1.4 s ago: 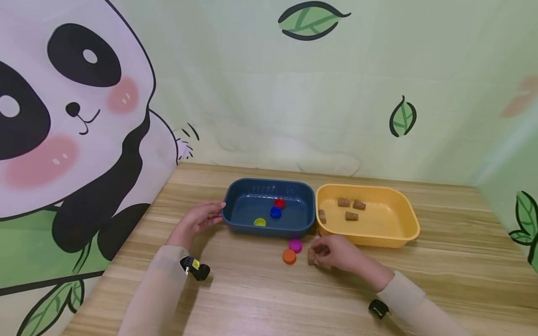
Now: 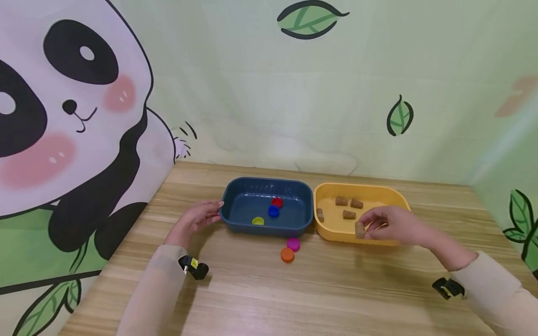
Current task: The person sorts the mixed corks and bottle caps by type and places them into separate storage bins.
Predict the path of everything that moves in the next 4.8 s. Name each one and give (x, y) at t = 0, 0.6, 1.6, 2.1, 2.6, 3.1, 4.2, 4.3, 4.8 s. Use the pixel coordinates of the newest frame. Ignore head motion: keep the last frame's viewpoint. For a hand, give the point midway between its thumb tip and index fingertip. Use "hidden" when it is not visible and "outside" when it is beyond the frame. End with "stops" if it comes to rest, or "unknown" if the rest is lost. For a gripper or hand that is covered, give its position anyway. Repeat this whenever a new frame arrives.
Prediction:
brown cork: (360, 230) (369, 195) (368, 192) (367, 197) (370, 204) (370, 207) (371, 212) stops
right hand: (352, 226) (360, 195) (359, 190) (358, 195) (362, 201) (362, 205) (363, 210) (363, 210) (368, 206)

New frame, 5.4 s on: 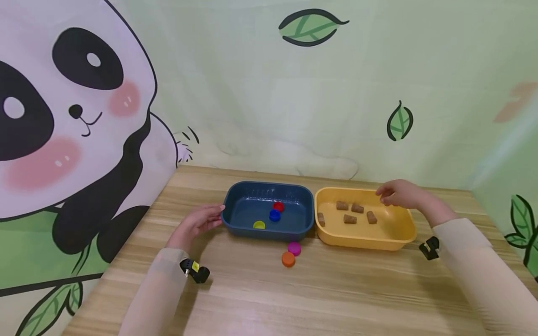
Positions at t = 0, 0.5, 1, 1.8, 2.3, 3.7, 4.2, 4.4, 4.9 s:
orange bottle cap: (288, 259) (288, 259) (288, 259) (288, 259) (288, 259) (291, 259) (294, 245) (294, 240) (296, 228)
right hand: (369, 197) (359, 203) (326, 234) (291, 250) (287, 250) (288, 253) (291, 240) (291, 235) (292, 224)

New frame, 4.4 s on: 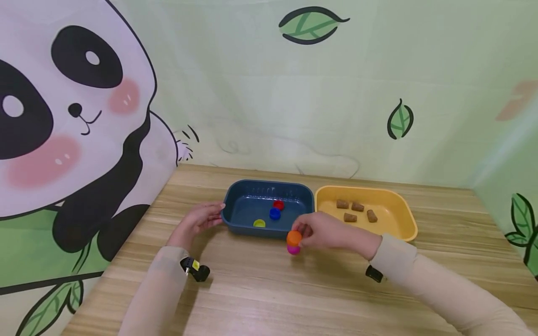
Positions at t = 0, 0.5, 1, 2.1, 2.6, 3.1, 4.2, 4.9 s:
orange bottle cap: (294, 239) (296, 226) (301, 212) (290, 186) (284, 181) (280, 179) (260, 191) (260, 202)
right hand: (291, 233) (292, 223) (297, 209) (288, 185) (282, 180) (278, 179) (259, 189) (259, 199)

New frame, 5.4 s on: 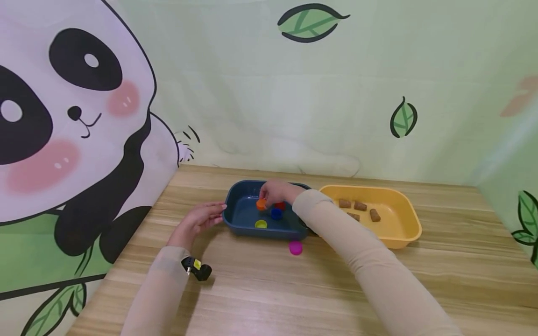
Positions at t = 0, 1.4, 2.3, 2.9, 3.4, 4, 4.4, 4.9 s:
right hand: (260, 201) (262, 208) (265, 189) (274, 198) (289, 207) (300, 223) (299, 241) (294, 241)

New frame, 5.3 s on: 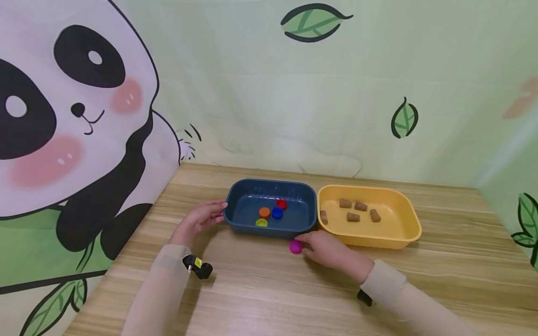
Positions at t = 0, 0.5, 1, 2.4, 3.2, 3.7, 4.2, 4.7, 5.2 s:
magenta bottle cap: (296, 246) (294, 248) (295, 251) (320, 245) (323, 217) (315, 195) (302, 182) (294, 172) (282, 168)
right hand: (293, 239) (290, 243) (289, 246) (315, 240) (317, 216) (311, 195) (299, 181) (291, 171) (281, 169)

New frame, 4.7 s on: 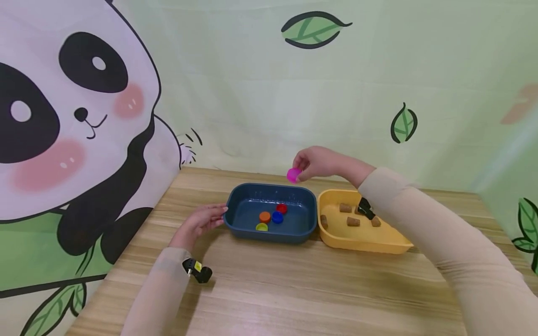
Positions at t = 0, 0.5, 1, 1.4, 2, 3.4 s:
magenta bottle cap: (294, 175) (283, 172) (272, 179) (267, 189) (268, 201) (272, 207)
right hand: (291, 175) (281, 173) (270, 177) (264, 188) (265, 199) (267, 204)

